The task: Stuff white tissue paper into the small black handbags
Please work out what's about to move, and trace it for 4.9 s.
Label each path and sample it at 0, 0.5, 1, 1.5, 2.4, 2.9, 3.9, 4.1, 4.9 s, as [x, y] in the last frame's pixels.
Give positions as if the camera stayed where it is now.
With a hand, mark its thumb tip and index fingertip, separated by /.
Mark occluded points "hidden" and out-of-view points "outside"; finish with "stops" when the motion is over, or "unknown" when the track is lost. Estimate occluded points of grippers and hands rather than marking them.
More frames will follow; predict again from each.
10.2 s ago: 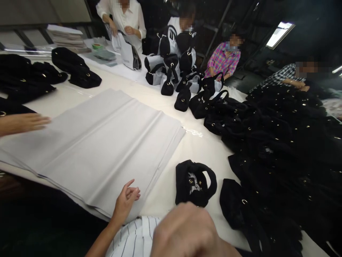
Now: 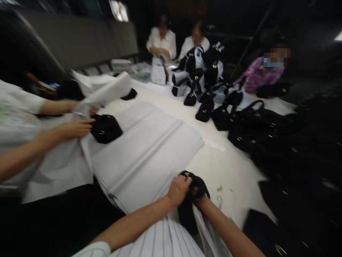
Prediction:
small black handbag with cat print: [191, 200] [190, 200] [192, 194] [191, 199] [186, 195] [179, 190] [184, 190] [181, 188] [190, 196]
white tissue paper sheet: [208, 232] [201, 229] [211, 238] [222, 247] [203, 228] [198, 224] [205, 225] [206, 222] [221, 224]
left hand: [190, 189]/[191, 186] [186, 189]/[190, 180] [190, 185]/[186, 177] [187, 184]/[185, 181] [180, 181]/[177, 184] [183, 178]/[183, 172] [182, 176]/[183, 164] [179, 177]/[178, 164] [180, 209]/[179, 195]
right hand: [182, 185]/[177, 185] [193, 194]/[188, 186] unknown

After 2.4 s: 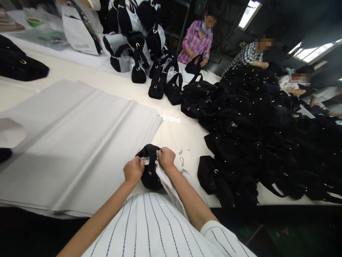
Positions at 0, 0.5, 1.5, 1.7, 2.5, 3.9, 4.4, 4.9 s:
small black handbag with cat print: [151, 168] [143, 167] [148, 165] [144, 165] [153, 167] [159, 178] [156, 170] [148, 175]
white tissue paper sheet: [168, 184] [165, 184] [169, 181] [168, 179] [180, 174] [150, 146] [125, 155] [125, 158]
left hand: [142, 159]/[140, 163] [143, 156]/[142, 150] [143, 154]/[142, 143] [140, 156]/[136, 145] [147, 181]/[143, 171] [157, 173]/[147, 156] [128, 193]/[135, 176] [122, 163]/[130, 156]
right hand: [161, 151]/[161, 154] [149, 155]/[149, 151] [153, 151]/[154, 149] [160, 161]/[165, 150] [177, 150]/[172, 148] [157, 159]/[147, 138] [158, 181]/[141, 167] [150, 175]/[148, 152]

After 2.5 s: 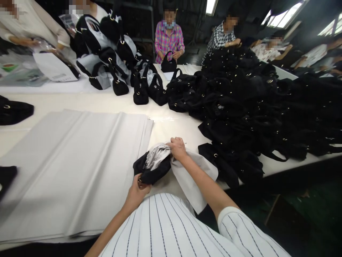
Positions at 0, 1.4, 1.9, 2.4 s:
small black handbag with cat print: [152, 168] [158, 177] [152, 169] [144, 176]
white tissue paper sheet: [179, 168] [143, 149] [119, 164] [119, 166]
left hand: [149, 183]/[144, 175] [155, 172]/[142, 160] [130, 198]/[135, 181] [114, 171]/[122, 164]
right hand: [171, 146]/[166, 146] [152, 159]/[138, 143] [156, 179]/[138, 171] [146, 175]/[142, 156]

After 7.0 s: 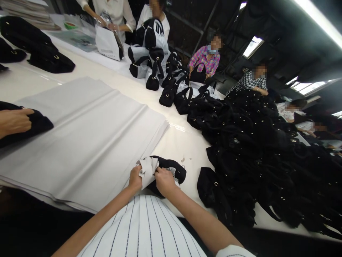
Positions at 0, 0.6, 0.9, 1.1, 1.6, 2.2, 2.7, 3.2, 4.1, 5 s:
small black handbag with cat print: [166, 175] [161, 173] [161, 173] [160, 172] [159, 173] [158, 175] [157, 175] [156, 176] [165, 170] [166, 176]
white tissue paper sheet: [149, 171] [161, 172] [163, 172] [161, 173] [168, 166] [166, 170] [165, 168] [162, 171] [171, 166] [167, 168]
left hand: [146, 171]/[147, 172] [152, 167]/[152, 169] [151, 166]/[151, 167] [150, 167]/[149, 168] [150, 168]/[152, 170] [147, 172]/[148, 173] [147, 173]/[149, 173] [147, 171]/[148, 173] [165, 183]/[163, 189] [159, 173]/[159, 166]
right hand: [159, 178]/[156, 179] [157, 172]/[155, 173] [157, 172]/[155, 172] [159, 179]/[154, 174] [153, 176]/[153, 178] [154, 180]/[149, 180] [151, 178]/[149, 180] [153, 182]/[145, 181] [178, 167]/[178, 165] [172, 172]/[171, 166]

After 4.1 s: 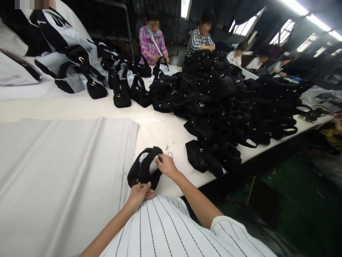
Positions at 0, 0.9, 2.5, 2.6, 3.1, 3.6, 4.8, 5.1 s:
small black handbag with cat print: [145, 169] [150, 174] [153, 176] [152, 176] [153, 175] [150, 173] [151, 174] [149, 175]
white tissue paper sheet: [150, 163] [148, 167] [150, 171] [148, 169] [149, 169] [144, 166] [148, 169] [145, 174]
left hand: [151, 181]/[151, 187] [143, 176]/[140, 169] [144, 180]/[143, 169] [142, 175]/[145, 169] [145, 169]/[144, 169] [140, 173]/[141, 171] [140, 166]/[141, 165] [137, 170]/[138, 169]
right hand: [156, 159]/[157, 158] [153, 167]/[151, 162] [154, 167]/[154, 169] [156, 165]/[156, 167] [154, 175]/[150, 169] [146, 165]/[142, 163] [149, 159]/[148, 162] [148, 162]/[145, 164]

